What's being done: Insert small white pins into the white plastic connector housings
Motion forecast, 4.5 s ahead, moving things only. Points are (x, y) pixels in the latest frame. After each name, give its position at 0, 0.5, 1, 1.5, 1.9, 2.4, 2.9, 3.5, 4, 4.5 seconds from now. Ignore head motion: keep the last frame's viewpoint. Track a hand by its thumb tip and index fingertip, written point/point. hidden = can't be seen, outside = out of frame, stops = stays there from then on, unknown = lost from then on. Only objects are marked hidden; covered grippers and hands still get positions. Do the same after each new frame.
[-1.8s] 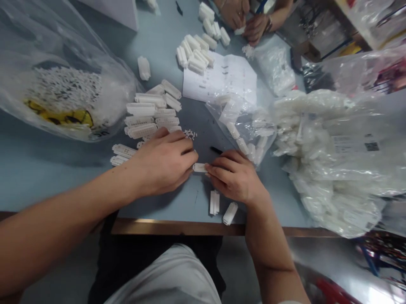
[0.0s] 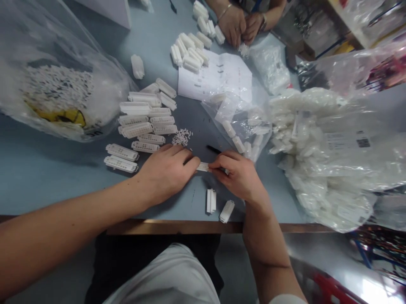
left hand: (191, 166)/(194, 163) (194, 166)/(194, 167) (197, 168)/(197, 169) (195, 166)/(195, 167) (196, 173)/(187, 174) (193, 172)/(185, 173) (195, 170)/(187, 170) (193, 169)/(187, 170) stops
right hand: (214, 166)/(211, 171) (214, 168)/(211, 173) (210, 171)/(210, 174) (208, 167)/(207, 167) (206, 155)/(200, 155) (198, 149)/(197, 152) (215, 160)/(209, 162) (207, 163)/(202, 165) stops

